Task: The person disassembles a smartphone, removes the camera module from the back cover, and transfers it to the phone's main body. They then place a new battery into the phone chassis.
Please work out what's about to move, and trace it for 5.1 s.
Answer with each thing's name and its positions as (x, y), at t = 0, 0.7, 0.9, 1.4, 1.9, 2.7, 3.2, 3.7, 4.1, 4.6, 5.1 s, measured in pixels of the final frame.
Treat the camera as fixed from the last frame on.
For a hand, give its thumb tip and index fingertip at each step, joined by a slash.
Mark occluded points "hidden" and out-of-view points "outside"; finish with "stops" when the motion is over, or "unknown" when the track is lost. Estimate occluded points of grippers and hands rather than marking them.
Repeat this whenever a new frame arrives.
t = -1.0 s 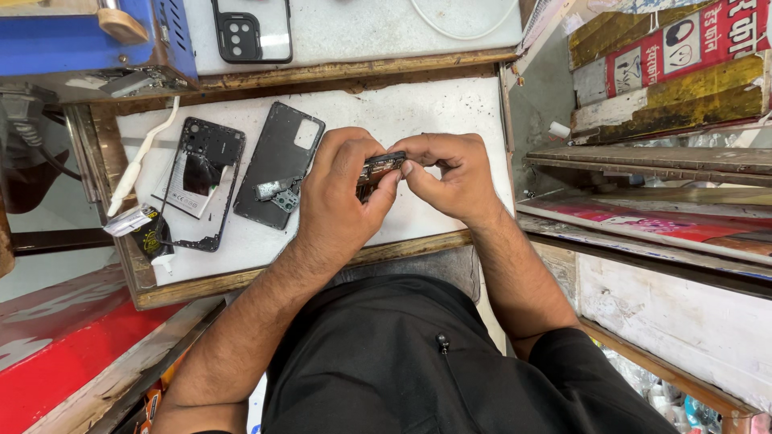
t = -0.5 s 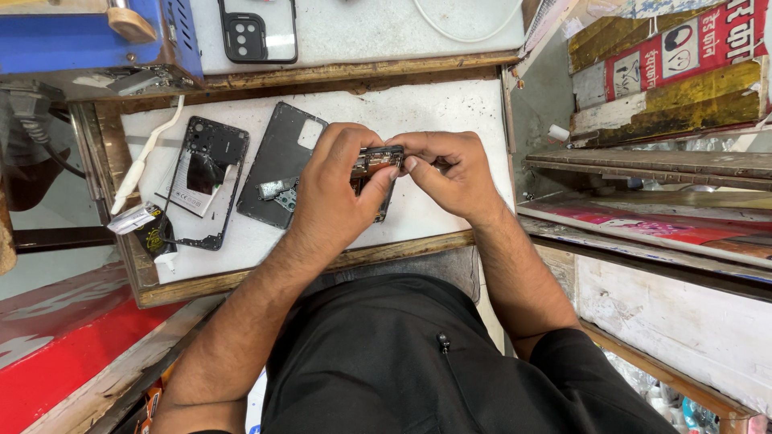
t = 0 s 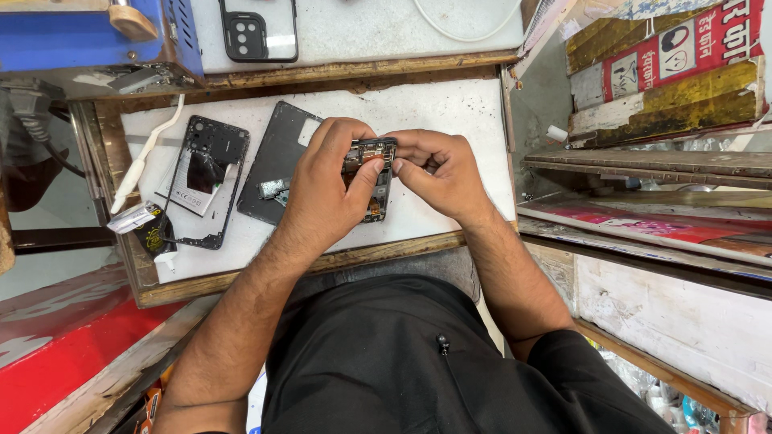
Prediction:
open phone chassis with orange flex cables: (374, 181) (377, 180) (376, 181) (369, 178) (364, 176) (361, 175) (384, 162) (372, 157) stops
left hand: (378, 159)/(370, 138) (380, 162)/(374, 138) (381, 162)/(375, 139) (373, 152)/(363, 131) (368, 149)/(360, 128) (367, 144)/(359, 117) (184, 190)/(172, 175) (322, 221)/(309, 196) (365, 215)/(359, 166) (374, 216)/(359, 169) (205, 183)/(178, 164)
right hand: (398, 164)/(383, 140) (400, 162)/(390, 143) (399, 160)/(387, 144) (395, 156)/(384, 127) (387, 155)/(382, 125) (382, 152)/(372, 139) (410, 135)/(402, 108) (404, 119)/(391, 106) (397, 126)/(382, 100) (391, 123)/(391, 81) (395, 125)/(395, 82)

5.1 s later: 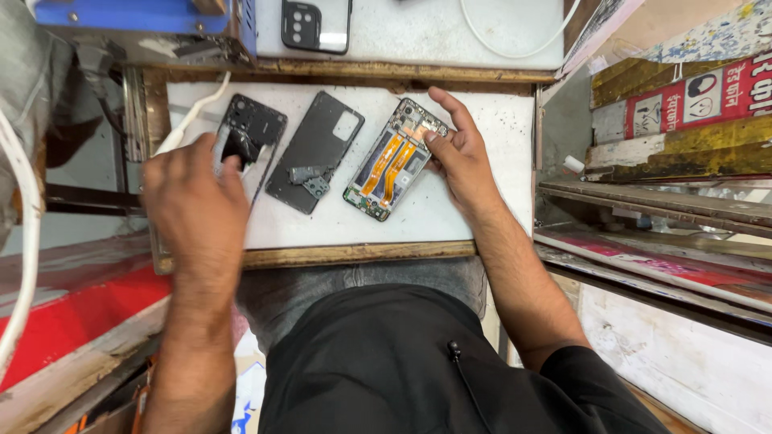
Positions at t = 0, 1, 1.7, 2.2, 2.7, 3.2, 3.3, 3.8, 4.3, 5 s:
black plastic phone midframe: (247, 147) (311, 146) stops
white-labelled phone battery: (237, 155) (238, 140) (228, 148) (387, 173) (382, 169) (380, 170) (380, 170) (384, 170) (380, 175) (376, 176)
left hand: (237, 164)/(214, 142) (247, 153)/(231, 143) (243, 170)/(214, 136) (389, 202)/(383, 160) (385, 203)/(400, 157) (383, 203)/(402, 156) (384, 203)/(401, 156) (389, 199)/(401, 157) (366, 188)/(359, 137) (355, 190)/(346, 170)
right hand: (427, 132)/(432, 91) (421, 140)/(423, 102) (419, 147)/(419, 109) (415, 146)/(415, 108) (414, 147)/(413, 109) (413, 147)/(414, 108) (413, 147)/(414, 108) (413, 148)/(413, 109) (410, 154)/(416, 106) (402, 167)/(419, 96)

